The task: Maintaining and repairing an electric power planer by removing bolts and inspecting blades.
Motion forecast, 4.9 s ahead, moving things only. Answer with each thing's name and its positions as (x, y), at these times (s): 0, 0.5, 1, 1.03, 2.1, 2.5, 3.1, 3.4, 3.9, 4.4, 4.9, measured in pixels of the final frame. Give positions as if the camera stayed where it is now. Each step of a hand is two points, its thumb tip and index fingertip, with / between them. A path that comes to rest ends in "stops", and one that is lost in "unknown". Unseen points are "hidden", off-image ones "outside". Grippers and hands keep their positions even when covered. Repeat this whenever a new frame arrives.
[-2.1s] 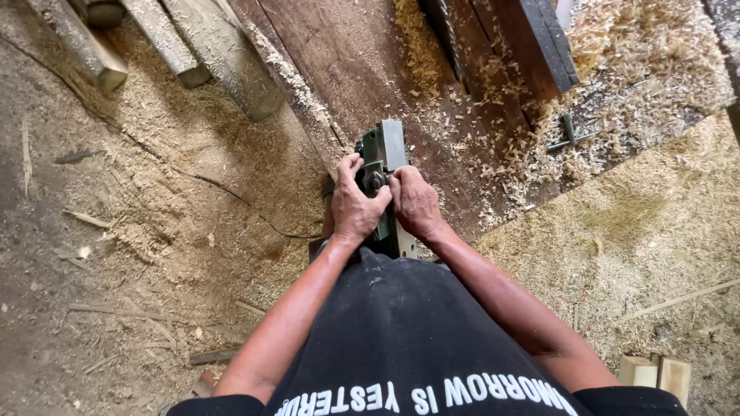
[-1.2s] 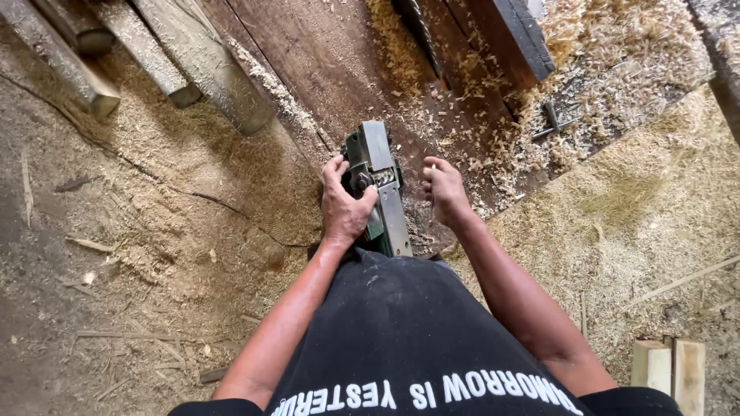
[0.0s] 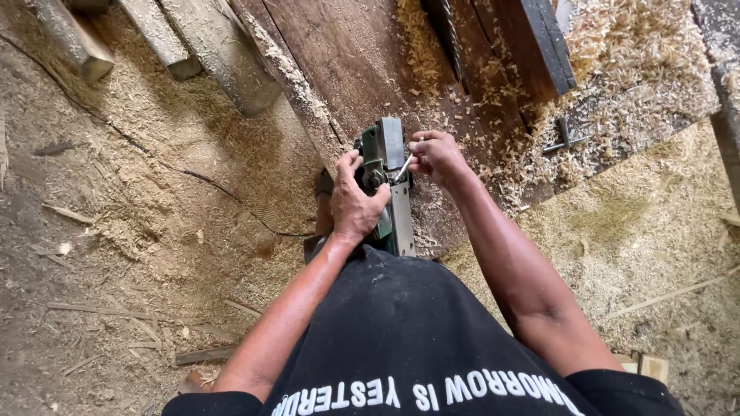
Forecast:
right hand: (413, 143)/(413, 135) (409, 146)/(406, 138) (382, 215)/(370, 214) (384, 216)/(373, 216) (400, 128)/(397, 126) (381, 191)/(371, 188) (415, 126)/(410, 122) (407, 137)/(402, 131) (411, 138)/(407, 135) (407, 140)/(405, 133) (380, 206)/(376, 202)

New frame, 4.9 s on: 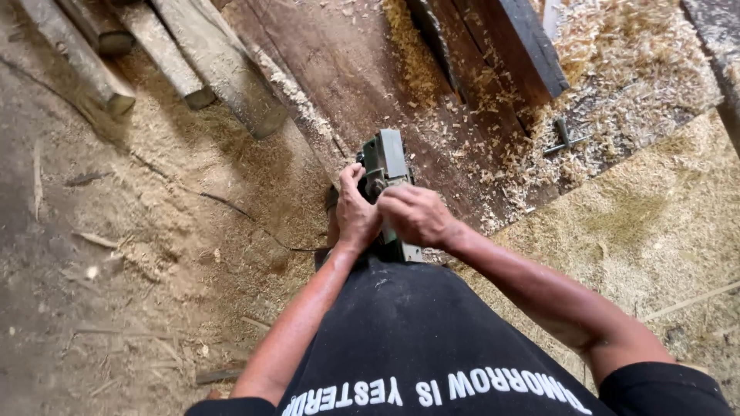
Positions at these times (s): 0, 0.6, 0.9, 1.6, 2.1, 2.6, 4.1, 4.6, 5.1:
right hand: (382, 210)/(379, 206) (390, 178)/(399, 184) (391, 180)/(401, 182) (394, 194)/(390, 190) (385, 179)/(394, 183) (390, 185)/(396, 183) (395, 186)/(401, 183) (400, 179)/(400, 187) (390, 183)/(399, 185)

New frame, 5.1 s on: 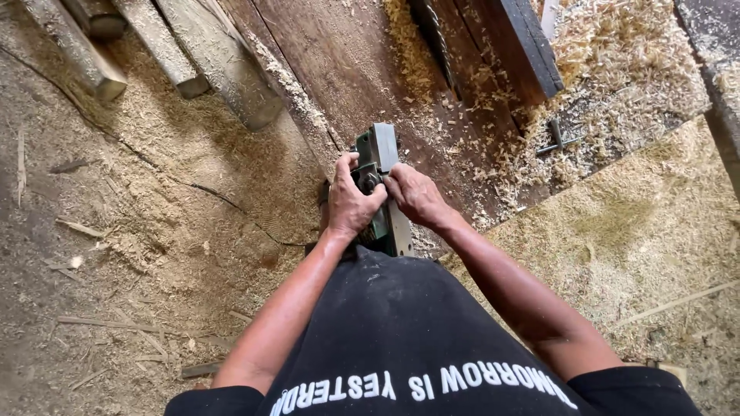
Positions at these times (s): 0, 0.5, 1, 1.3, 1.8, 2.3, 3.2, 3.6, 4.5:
right hand: (386, 179)/(396, 182) (392, 180)/(396, 178) (396, 170)/(396, 184) (387, 179)/(396, 181) (388, 171)/(390, 178) (384, 183)/(388, 180) (396, 166)/(397, 167) (379, 171)/(388, 181) (384, 189)/(387, 184)

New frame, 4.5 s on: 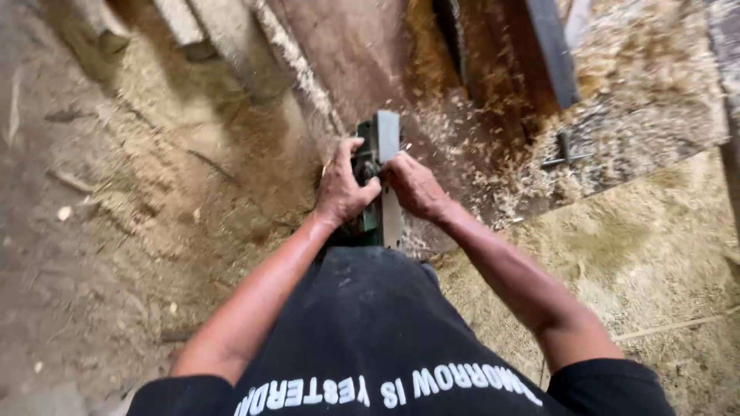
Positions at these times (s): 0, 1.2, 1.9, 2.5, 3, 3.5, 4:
small silver wrench: hidden hidden hidden hidden (412, 198) (421, 193) (431, 189)
small dark bolt: hidden hidden hidden hidden hidden (375, 161) (424, 134)
left hand: (374, 178)/(355, 138) (370, 175)/(349, 134) (370, 167)/(350, 126) (369, 173)/(347, 130) (363, 167)/(346, 139) (367, 170)/(351, 141) (360, 170)/(348, 140)
right hand: (385, 176)/(388, 170) (382, 170)/(387, 167) (380, 156)/(388, 156) (391, 162)/(390, 152) (374, 161)/(381, 173) (376, 174)/(379, 169) (427, 139)/(423, 134)

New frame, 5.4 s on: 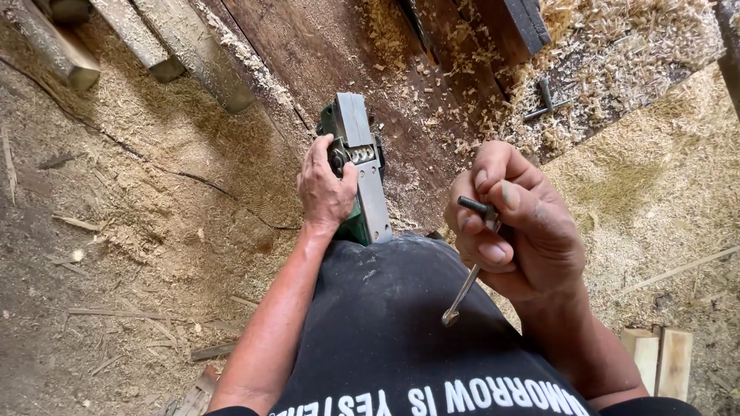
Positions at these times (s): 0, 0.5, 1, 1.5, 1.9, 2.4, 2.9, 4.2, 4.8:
green electric planer: (358, 166) (358, 165) (356, 170) (357, 184) (363, 171) (363, 170) (360, 165) (358, 174) (359, 178)
small silver wrench: (467, 284) (460, 271) hidden hidden hidden (390, 133) (389, 145) hidden hidden
small dark bolt: (475, 207) (468, 196) (411, 145) (390, 126) stops
left hand: (344, 164)/(325, 135) (342, 163)/(324, 134) (343, 160)/(322, 137) (349, 173)/(317, 146) (353, 158)/(322, 127) (356, 158)/(321, 130) (356, 156)/(321, 128) (353, 161)/(322, 134) (354, 162)/(322, 135)
right hand: (512, 186)/(494, 191) (496, 175)/(488, 178) (401, 121)/(408, 118) (485, 152)/(478, 151) (459, 157)/(455, 148) (398, 100)/(386, 96) (419, 77)/(408, 99) (378, 147)/(384, 161) (379, 155)/(384, 161)

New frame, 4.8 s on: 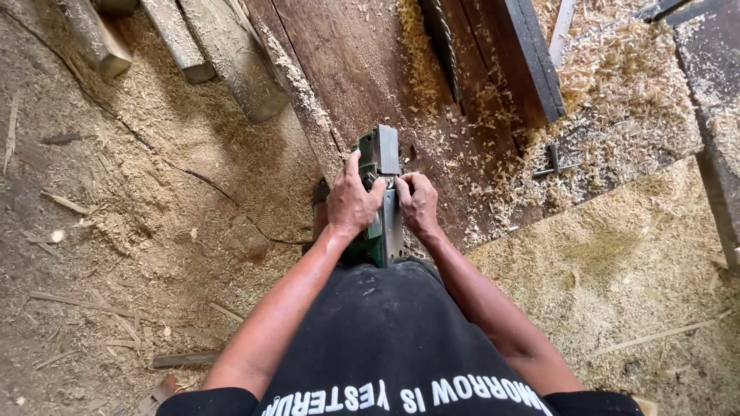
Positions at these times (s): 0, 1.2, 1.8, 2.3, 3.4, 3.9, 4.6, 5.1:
small silver wrench: hidden hidden hidden (421, 208) (412, 157) (407, 151) (413, 156) (418, 160)
right hand: (398, 177)/(400, 183) (399, 177)/(401, 179) (445, 182)/(441, 176) (420, 178)/(417, 171) (423, 129)/(419, 123) (407, 127)/(405, 122) (401, 132)/(396, 125) (429, 130)/(424, 121)

